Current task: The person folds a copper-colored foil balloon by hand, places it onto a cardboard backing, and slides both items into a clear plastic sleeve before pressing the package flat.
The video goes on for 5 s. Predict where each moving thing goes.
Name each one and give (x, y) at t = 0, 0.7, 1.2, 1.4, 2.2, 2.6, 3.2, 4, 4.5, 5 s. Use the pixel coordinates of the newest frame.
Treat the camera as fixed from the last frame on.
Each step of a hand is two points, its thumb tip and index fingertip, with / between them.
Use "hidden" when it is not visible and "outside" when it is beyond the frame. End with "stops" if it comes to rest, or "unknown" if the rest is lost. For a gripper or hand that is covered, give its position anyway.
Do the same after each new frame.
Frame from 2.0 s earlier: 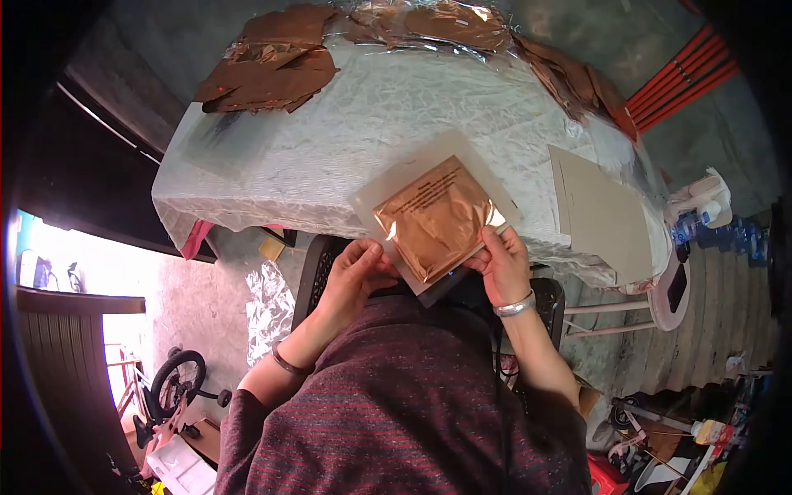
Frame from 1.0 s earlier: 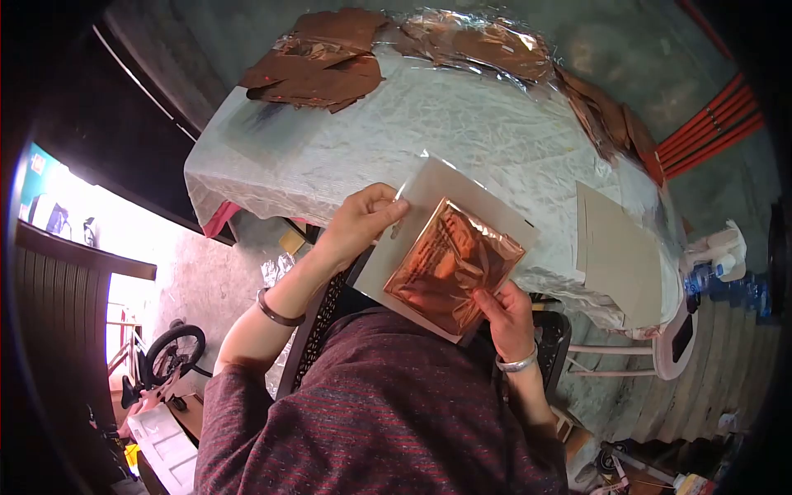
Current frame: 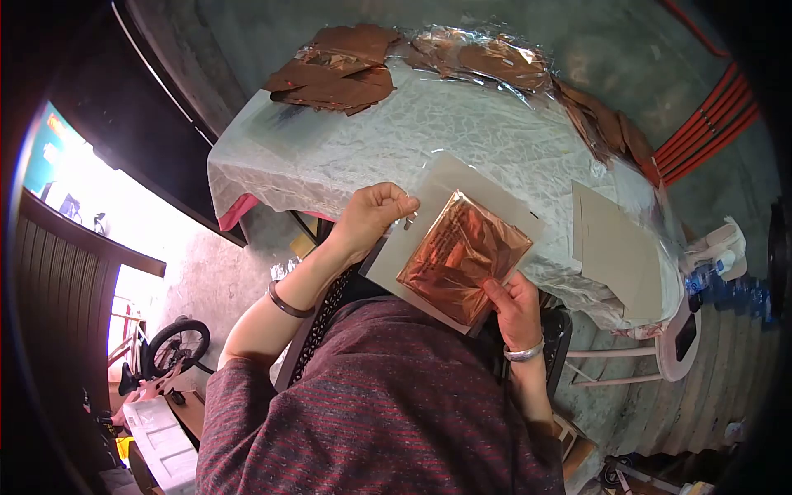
clear plastic sleeve with copper foil balloon and cardboard backing: (455, 245) (471, 247) (500, 244) (505, 237) (490, 237) (465, 250) (478, 247) (469, 246) (482, 213) (470, 203)
left hand: (413, 196)/(411, 207) (410, 216)/(410, 222) (418, 230)/(422, 231) (408, 220)/(419, 217) (423, 257)/(452, 239) (417, 166)/(428, 183) (424, 179)/(426, 196) (405, 177)/(423, 202) (466, 289)/(470, 266) (441, 242)/(437, 242)
right hand: (488, 279)/(484, 270) (501, 285)/(498, 267) (523, 284)/(522, 267) (528, 280)/(524, 265) (506, 274)/(502, 260) (494, 286)/(491, 272) (505, 281)/(503, 268) (498, 280)/(495, 269) (494, 242)/(492, 234) (474, 225)/(469, 220)

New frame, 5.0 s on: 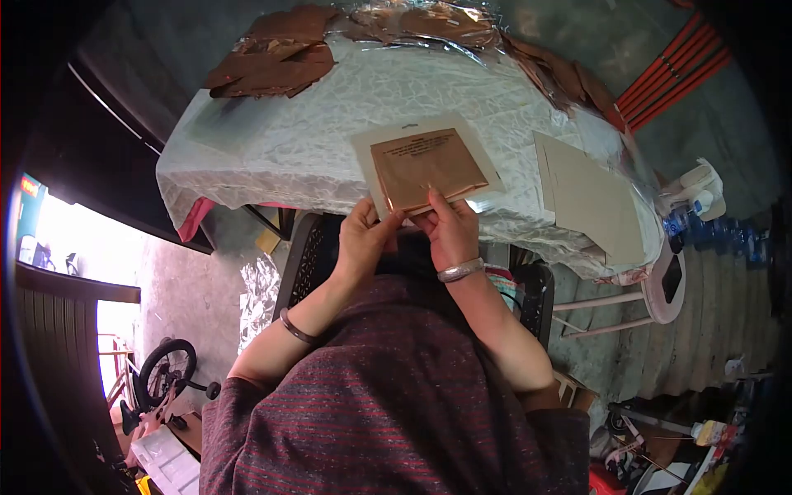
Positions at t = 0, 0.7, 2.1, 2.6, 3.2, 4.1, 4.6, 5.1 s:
clear plastic sleeve with copper foil balloon and cardboard backing: (426, 165) (419, 169) (415, 171) (414, 170) (416, 131) (413, 127) (411, 125) (422, 129)
left hand: (400, 210)/(397, 211) (390, 220)/(385, 204) (368, 213)/(366, 199) (370, 209)/(367, 199) (358, 184)/(356, 174) (378, 156)/(374, 159) (360, 162)/(350, 127) (392, 167)/(399, 125)
right hand: (434, 187)/(427, 183) (425, 198)/(421, 190) (467, 229)/(468, 215) (470, 216)/(470, 211) (479, 182)/(483, 176) (488, 157)/(498, 144) (455, 162)/(454, 143) (595, 146)/(595, 145)

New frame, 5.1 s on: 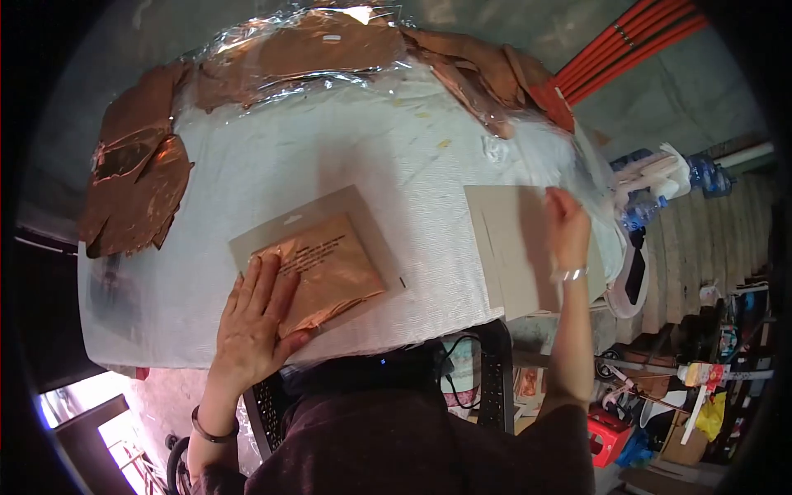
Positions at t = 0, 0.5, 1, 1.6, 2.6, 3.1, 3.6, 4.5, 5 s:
clear plastic sleeve with copper foil balloon and cardboard backing: (319, 264) (314, 264) (308, 270) (306, 278) stops
left hand: (302, 335)/(289, 275) (304, 335)/(288, 275) (306, 334)/(287, 275) (304, 333)/(287, 277) (304, 327)/(288, 278) (304, 328)/(287, 279) (293, 318)/(290, 280) (310, 344)/(288, 280) (310, 343)/(290, 279)
right hand: (551, 198)/(550, 192) (556, 181)/(560, 181) (554, 259)/(549, 256) (442, 306)/(439, 302) (445, 291)/(440, 289) (447, 292)/(443, 291) (398, 364)/(399, 360) (392, 305)/(399, 308) (368, 328)/(358, 306)

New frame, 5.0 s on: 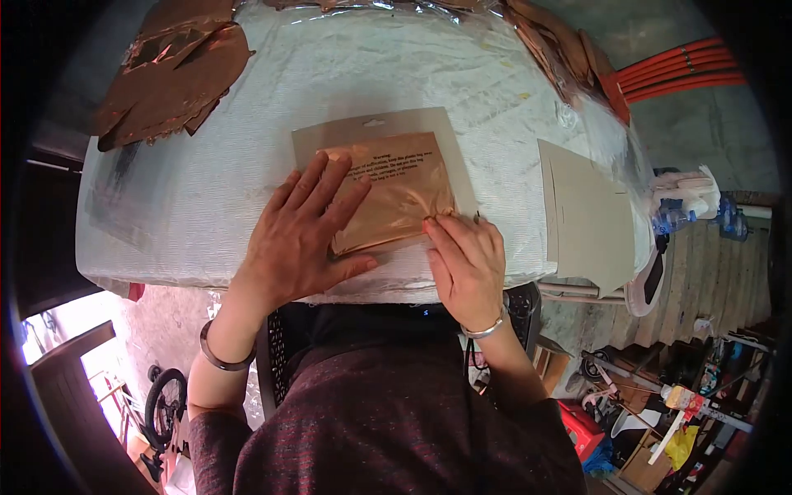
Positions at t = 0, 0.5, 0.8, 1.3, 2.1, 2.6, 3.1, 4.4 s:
clear plastic sleeve with copper foil balloon and cardboard backing: (384, 183) (383, 184) (386, 183) (375, 179) (377, 173) (393, 187) (398, 186) (399, 218)
thin clear adhesive liner strip: hidden hidden hidden hidden hidden (478, 253) (527, 327) hidden
left hand: (368, 258)/(365, 178) (366, 260)/(363, 178) (364, 258)/(365, 179) (401, 248)/(433, 217) (389, 240)/(424, 218) (393, 246)/(429, 230) (404, 247)/(444, 221) (344, 247)/(344, 242)
right hand: (436, 252)/(434, 225) (475, 236)/(475, 219) (489, 247)/(490, 227) (487, 241)/(482, 230) (478, 241)/(480, 235) (474, 300)/(476, 294) (543, 316)/(545, 312) (478, 233)/(488, 240)

